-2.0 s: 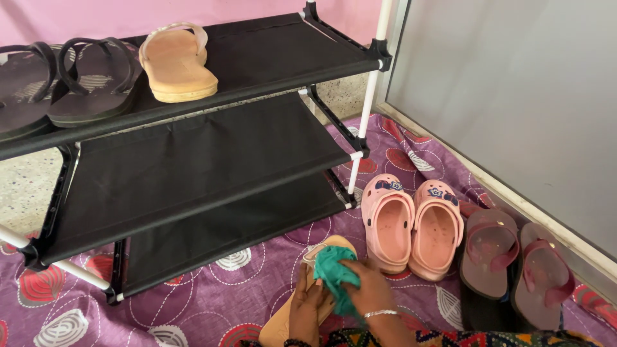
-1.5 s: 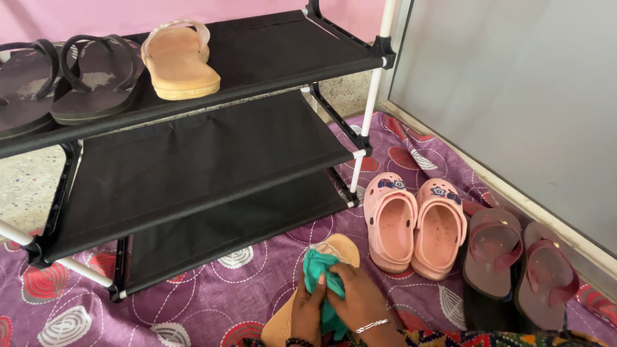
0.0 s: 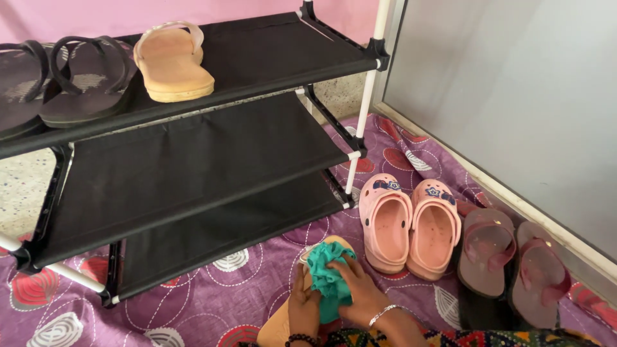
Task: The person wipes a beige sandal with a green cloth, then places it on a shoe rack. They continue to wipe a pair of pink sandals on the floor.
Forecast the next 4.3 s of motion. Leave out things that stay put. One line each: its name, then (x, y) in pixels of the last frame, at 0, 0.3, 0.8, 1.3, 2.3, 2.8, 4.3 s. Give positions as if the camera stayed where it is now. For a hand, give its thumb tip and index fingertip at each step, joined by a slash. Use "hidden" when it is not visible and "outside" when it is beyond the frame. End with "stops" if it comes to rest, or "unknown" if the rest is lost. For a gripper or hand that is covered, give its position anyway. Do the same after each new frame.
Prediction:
green cloth: (330, 275) (332, 270) (328, 266) (335, 259) (331, 273) (331, 268) (340, 268)
left hand: (317, 291)/(302, 262) (313, 275)/(307, 261) (325, 288)/(305, 263) (327, 284)/(309, 262) (299, 272)/(315, 262) (327, 282)/(311, 262) (297, 272)/(309, 265)
right hand: (342, 310)/(329, 265) (345, 287)/(335, 260) (337, 288)/(332, 262) (347, 276)/(343, 255) (344, 296)/(331, 269) (344, 294)/(335, 257) (347, 284)/(343, 261)

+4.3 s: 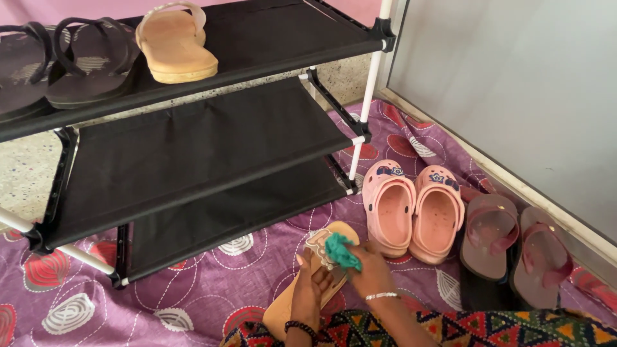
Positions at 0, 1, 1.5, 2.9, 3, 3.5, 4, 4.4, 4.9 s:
green cloth: (341, 252) (342, 250) (352, 242) (331, 264) (326, 274) (330, 265) (324, 264) (338, 247) (339, 243)
right hand: (348, 268)/(345, 245) (346, 263)/(346, 242) (353, 251)/(361, 237) (339, 281)/(335, 259) (333, 291)/(329, 270) (338, 280)/(335, 258) (335, 283)/(330, 259) (348, 260)/(343, 236) (350, 257)/(347, 234)

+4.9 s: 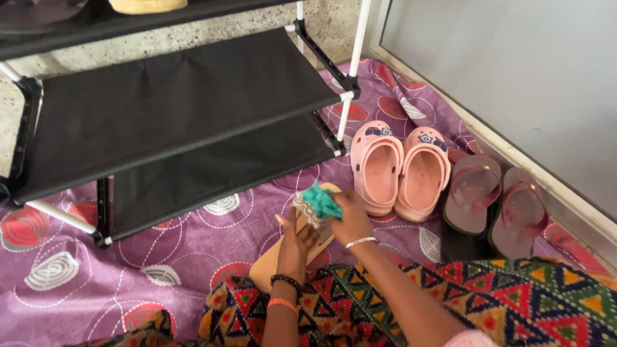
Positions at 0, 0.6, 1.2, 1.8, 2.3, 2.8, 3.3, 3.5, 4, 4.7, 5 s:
beige slide sandal: (298, 238) (298, 245) (273, 237) (279, 233) stops
green cloth: (321, 202) (338, 203) (311, 211) (310, 203) (308, 231) (304, 246) (306, 249) (314, 202) (303, 240) (305, 229) (311, 217)
left hand: (280, 217)/(295, 207) (290, 216)/(302, 213) (280, 211)/(283, 211) (273, 206)/(294, 210) (270, 206)/(294, 205) stops
right hand: (332, 216)/(329, 193) (350, 217)/(342, 192) (325, 226)/(315, 197) (325, 218)/(311, 191) (327, 236)/(305, 220) (326, 247)/(301, 239) (329, 252)/(302, 246) (333, 218)/(313, 191) (321, 244)/(302, 235) (321, 244)/(300, 225) (328, 229)/(310, 206)

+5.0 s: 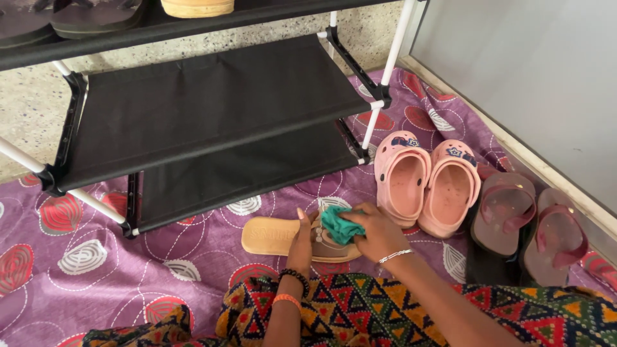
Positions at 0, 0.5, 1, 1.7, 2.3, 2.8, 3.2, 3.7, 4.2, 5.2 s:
green cloth: (340, 225) (345, 219) (342, 221) (346, 221) (347, 222) (357, 225) (345, 247) (340, 232) (354, 232) (363, 227)
left hand: (298, 212)/(317, 211) (298, 212)/(318, 213) (298, 212)/(318, 211) (297, 212)/(318, 211) (297, 212)/(318, 212) (297, 213)/(318, 213) (297, 213)/(319, 212) (299, 214)/(320, 215) (303, 214)/(320, 212) (320, 231)/(324, 223)
right hand: (357, 238)/(340, 213) (363, 234)/(344, 207) (360, 232)/(343, 210) (361, 236)/(340, 204) (363, 233)/(344, 208) (372, 231)/(357, 215) (359, 253)/(338, 248) (357, 250)/(334, 234) (365, 247)/(354, 225) (383, 234)/(364, 219)

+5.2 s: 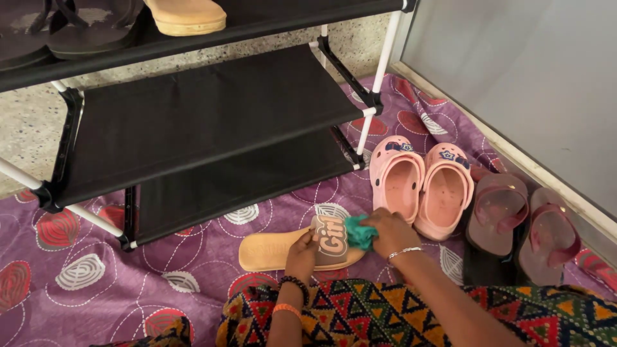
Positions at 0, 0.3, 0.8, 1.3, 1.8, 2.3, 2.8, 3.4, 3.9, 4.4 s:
green cloth: (360, 232) (333, 235) (326, 242) (327, 232) (352, 221) (358, 224) (354, 235) (357, 229) (326, 246) (354, 235)
left hand: (317, 238)/(321, 230) (295, 221)/(317, 229) (286, 222)/(317, 228) (288, 222)/(314, 227) (290, 223)/(318, 229) (290, 223)/(318, 227) (291, 222)/(320, 226) (293, 222)/(319, 224) (289, 222)/(322, 225) (287, 223)/(321, 226)
right hand: (379, 239)/(360, 224) (350, 250)/(328, 227) (349, 249)/(324, 235) (336, 259)/(323, 227) (359, 230)/(354, 209) (363, 233)/(355, 216) (364, 244)/(350, 230) (363, 237)/(354, 224) (340, 269)/(320, 244) (366, 249)/(349, 226)

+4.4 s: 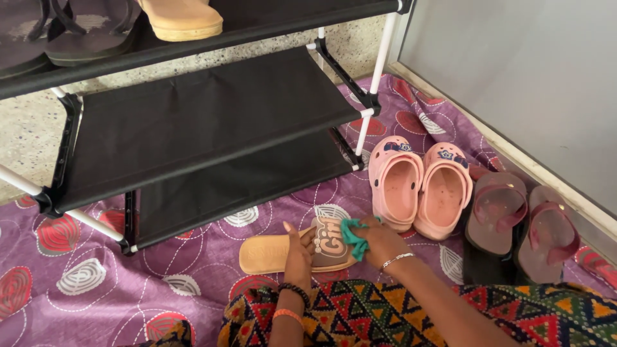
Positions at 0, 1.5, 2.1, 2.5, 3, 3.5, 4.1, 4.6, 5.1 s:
beige slide sandal: (303, 252) (328, 245) (330, 245) (329, 250) (314, 238) (309, 243) (316, 243) stops
green cloth: (354, 237) (345, 238) (333, 244) (332, 271) (337, 225) (324, 239) (356, 227) (351, 222) (359, 223)
left hand: (287, 226)/(320, 228) (306, 242)/(300, 231) (307, 231)/(317, 197) (313, 225)/(316, 205) (289, 218)/(273, 189) (304, 243)/(261, 232) (282, 223)/(279, 225) (247, 226)/(281, 224) (239, 232)/(280, 224)
right hand: (365, 251)/(348, 228) (353, 247)/(341, 223) (347, 263)/(321, 241) (352, 276)/(327, 275) (349, 243)/(330, 219) (336, 261)/(318, 230) (360, 247)/(350, 213) (356, 240)/(348, 209) (365, 240)/(356, 207)

